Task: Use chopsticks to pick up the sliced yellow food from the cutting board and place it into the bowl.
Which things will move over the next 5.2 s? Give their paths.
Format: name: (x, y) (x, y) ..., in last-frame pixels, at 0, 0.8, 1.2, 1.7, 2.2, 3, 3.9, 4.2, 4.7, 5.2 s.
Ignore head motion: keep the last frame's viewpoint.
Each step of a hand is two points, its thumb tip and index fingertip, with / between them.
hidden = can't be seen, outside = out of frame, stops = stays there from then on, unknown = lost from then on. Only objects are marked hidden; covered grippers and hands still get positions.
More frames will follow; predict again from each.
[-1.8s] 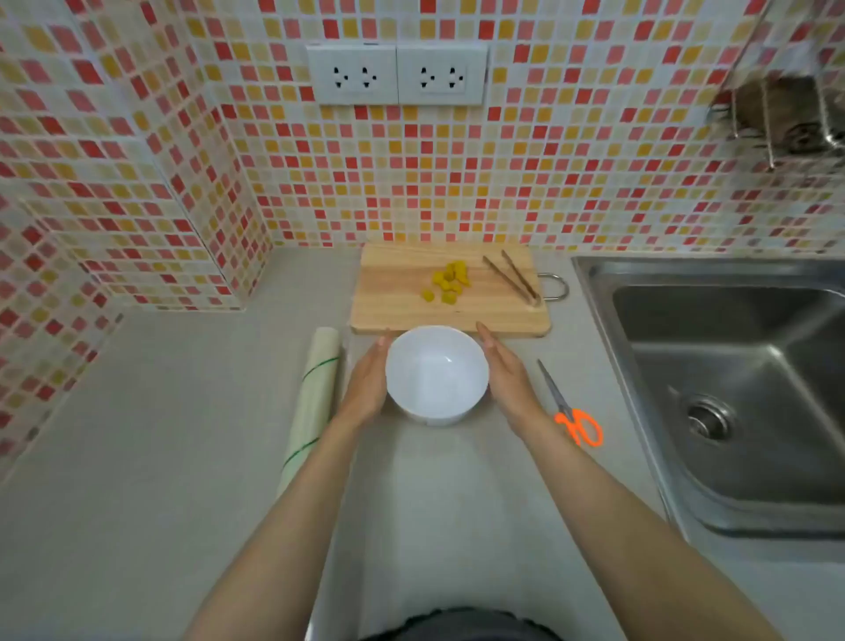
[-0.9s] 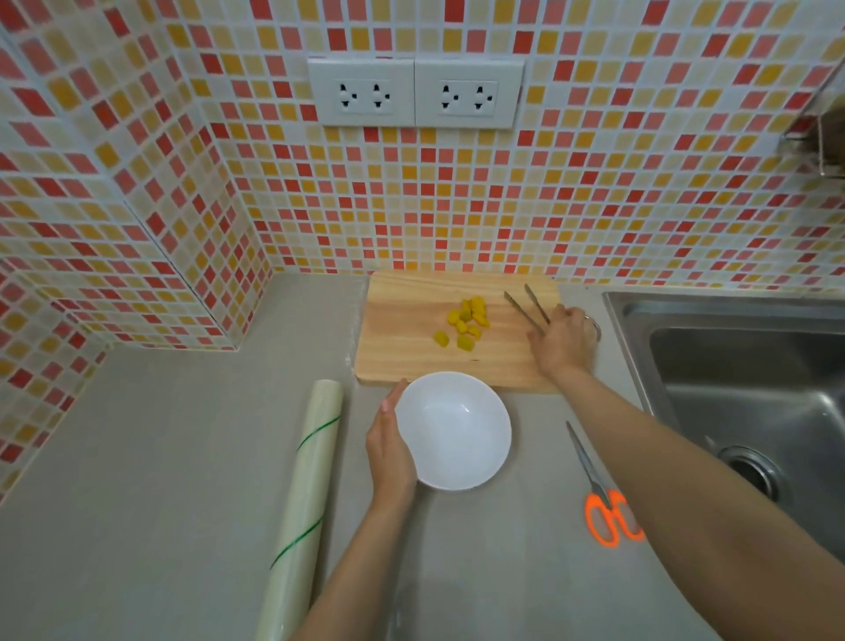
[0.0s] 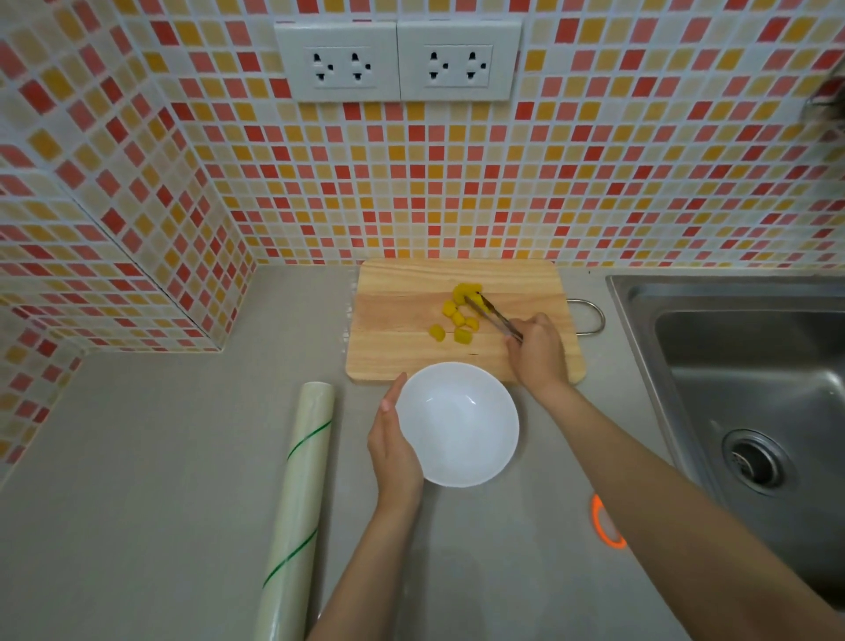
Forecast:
metal tongs: (506, 325) (516, 381) (502, 357) (503, 378) (477, 343) (520, 337) (495, 396) (516, 365) (489, 319) (493, 321)
yellow food piece: (477, 303) (453, 471) stops
yellow food piece: (475, 296) (478, 469) stops
yellow food piece: (462, 336) (462, 336) (461, 338) (468, 452) stops
yellow food piece: (436, 332) (436, 332) (436, 332) (436, 332) (436, 331) (450, 442) stops
yellow food piece: hidden hidden hidden hidden hidden (461, 320) (435, 397) (422, 425) stops
yellow food piece: hidden hidden hidden hidden hidden (473, 324) (454, 402) (479, 425) stops
right hand: (512, 335)/(507, 330) (522, 394)/(514, 362) (510, 368)/(508, 349) (510, 391)/(501, 361) (478, 348)/(478, 332) (521, 353)/(523, 326) (503, 404)/(492, 378) (522, 379)/(519, 348) (490, 331)/(494, 309) (496, 330)/(492, 316)

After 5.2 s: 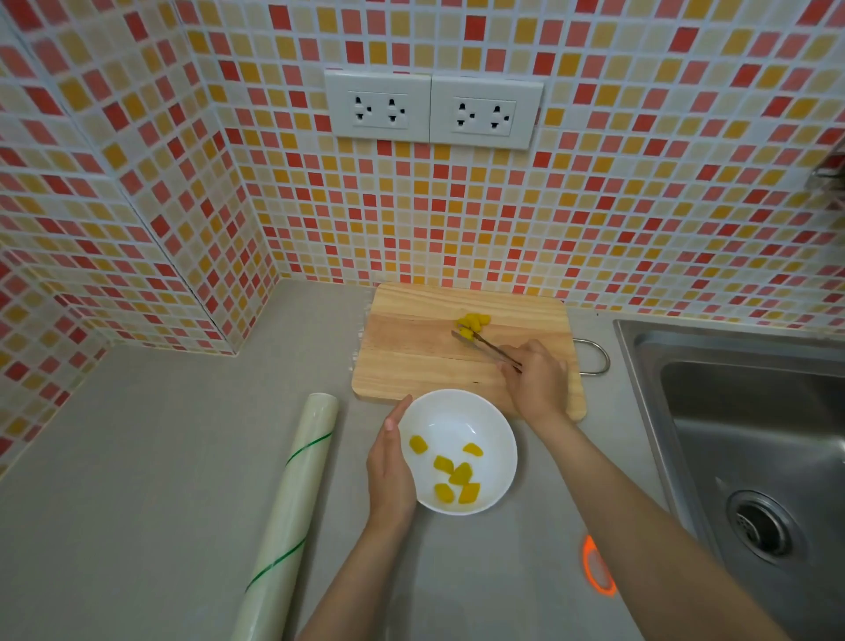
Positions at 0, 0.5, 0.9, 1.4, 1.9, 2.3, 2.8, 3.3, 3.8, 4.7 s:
metal tongs: (498, 352) (500, 406) (527, 353) (507, 332) (508, 348) (505, 431) (521, 359) (492, 325) (502, 392) (502, 327)
yellow food piece: hidden hidden hidden hidden (459, 316) (459, 316) (459, 316) (459, 314) (450, 379) (465, 446)
right hand: (500, 361)/(498, 347) (504, 421)/(496, 388) (527, 365)/(535, 346) (513, 347)/(513, 332) (521, 362)/(515, 345) (516, 443)/(504, 414) (522, 374)/(526, 352) (499, 334)/(498, 316) (510, 404)/(504, 382) (506, 335)/(503, 325)

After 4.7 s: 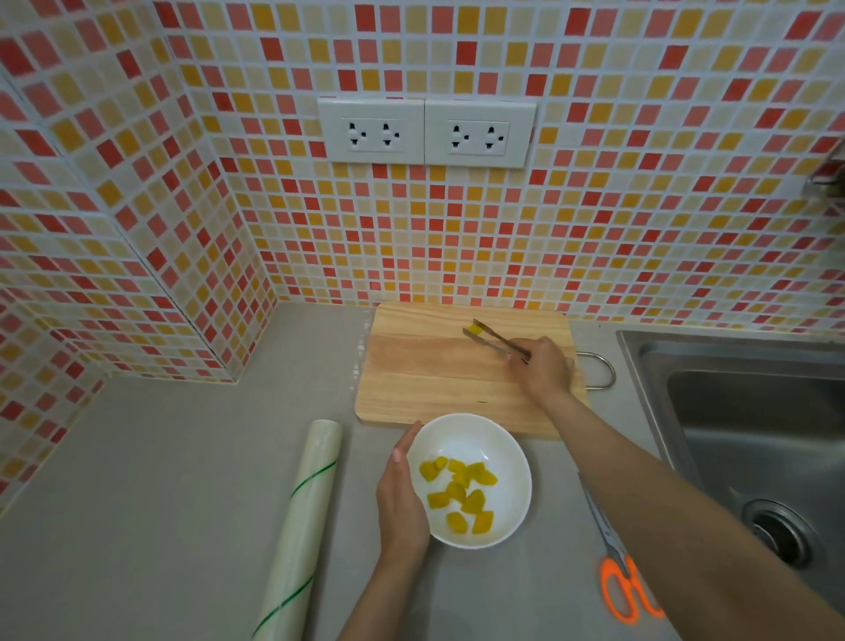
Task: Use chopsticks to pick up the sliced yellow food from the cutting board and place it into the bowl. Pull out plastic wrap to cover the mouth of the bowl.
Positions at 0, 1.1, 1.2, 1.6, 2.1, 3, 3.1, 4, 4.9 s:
metal tongs: (506, 344) (549, 467) (560, 441) (544, 396) stops
roll of plastic wrap: (296, 552) (296, 552) (296, 552) (296, 552) (296, 552) (328, 550) (348, 533) (412, 540) (406, 533)
left hand: (395, 446)/(424, 424) (395, 445)/(419, 421) (396, 445)/(420, 421) (395, 445)/(418, 421) (313, 440)/(339, 413) (308, 502)/(311, 453) (340, 489)/(330, 433) (416, 472)/(409, 411) (408, 466)/(398, 406)
right hand: (509, 351)/(506, 341) (555, 494)/(562, 457) (560, 461)/(568, 430) (543, 410)/(555, 395) (515, 422)/(532, 386) (351, 510)/(354, 479) (367, 493)/(369, 466) (448, 466)/(439, 470) (429, 533)/(429, 550)

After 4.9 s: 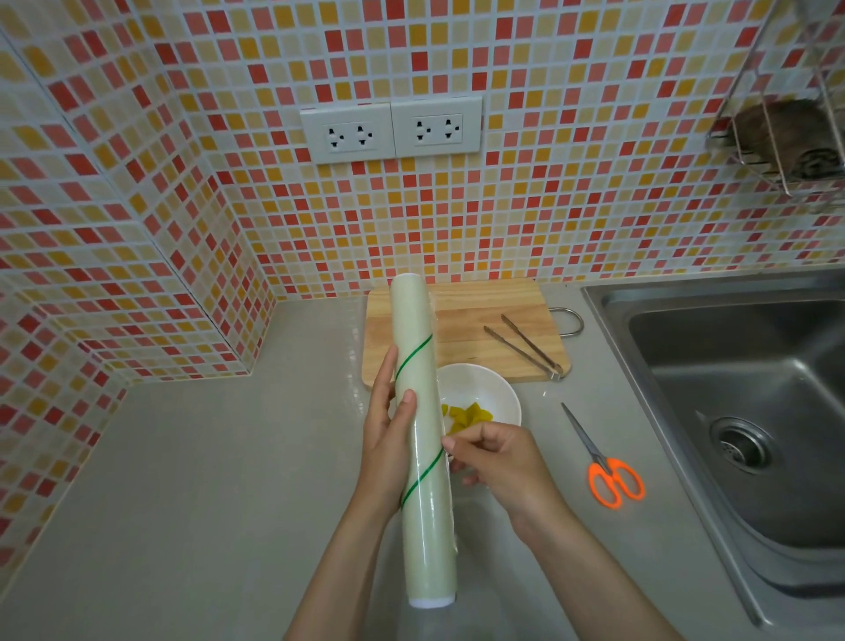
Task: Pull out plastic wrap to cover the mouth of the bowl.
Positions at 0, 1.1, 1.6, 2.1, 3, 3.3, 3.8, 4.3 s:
roll of plastic wrap: (422, 436) (430, 438) (419, 434) (409, 434) (383, 415) (386, 426) (382, 434) (389, 436)
clear plastic wrap sheet: hidden (460, 434) (464, 420) (472, 422) (469, 410) (469, 413) (466, 425) (466, 422)
left hand: (417, 389)/(402, 342) (449, 391)/(423, 330) (429, 381)/(399, 323) (411, 378)/(369, 326) (387, 354)/(370, 315) (396, 371)/(384, 330) (390, 385)/(387, 355) (405, 390)/(394, 361)
right hand: (441, 440)/(443, 450) (453, 364)/(450, 383) (487, 356)/(477, 378) (516, 339)/(504, 353) (542, 346)/(532, 354) (541, 356)/(533, 367) (530, 382)/(526, 388) (512, 386)/(512, 387)

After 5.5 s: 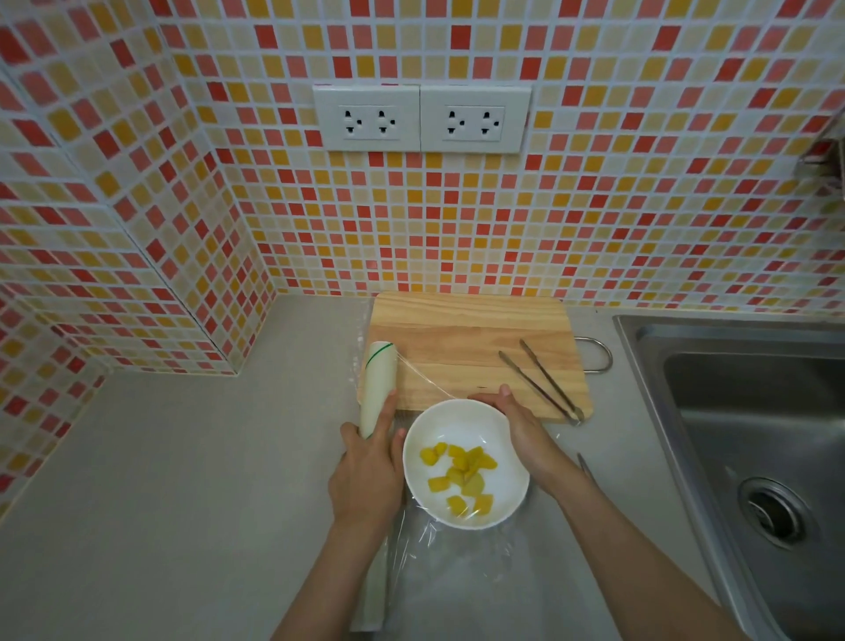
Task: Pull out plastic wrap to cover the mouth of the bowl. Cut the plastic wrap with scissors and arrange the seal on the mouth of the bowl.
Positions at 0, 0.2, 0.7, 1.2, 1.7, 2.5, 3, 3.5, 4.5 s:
roll of plastic wrap: (376, 482) (373, 481) (374, 480) (377, 479) (374, 480) (349, 482) stops
orange-handled scissors: (588, 473) (588, 473) (588, 473) (588, 473) (588, 473) (588, 473) (588, 473) (618, 561) (393, 620)
clear plastic wrap sheet: (463, 465) (463, 465) (463, 466) (460, 458) (457, 456) (448, 452) stops
left hand: (398, 424)/(389, 387) (398, 424)/(389, 388) (399, 425)/(391, 390) (401, 425)/(393, 391) (397, 423)/(391, 390) (373, 449)/(333, 391) (343, 446)/(344, 397) (341, 445)/(338, 398) (336, 455)/(329, 405)
right hand: (501, 384)/(463, 399) (515, 385)/(470, 398) (590, 461)/(589, 430) (533, 451)/(521, 428) (520, 413)/(511, 396) (519, 421)/(496, 408) (537, 431)/(544, 408) (621, 567)/(623, 570) outside/(390, 626)

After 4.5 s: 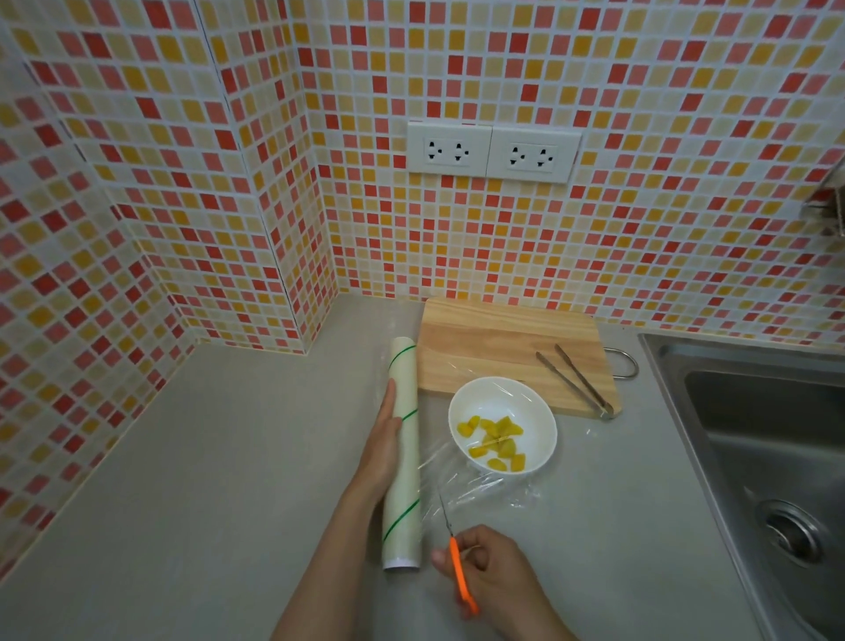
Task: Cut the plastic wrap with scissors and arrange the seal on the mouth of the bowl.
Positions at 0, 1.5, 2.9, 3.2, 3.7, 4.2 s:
roll of plastic wrap: (403, 449) (400, 451) (395, 451) (393, 452) (389, 451) (380, 459)
orange-handled scissors: (454, 545) (431, 450) (434, 365) (436, 359) (501, 352) (623, 519)
right hand: (422, 562)/(447, 556) (410, 438)/(429, 476) (417, 343)/(427, 373) (425, 335)/(430, 364) (494, 353)/(490, 357) (614, 535)/(624, 521)

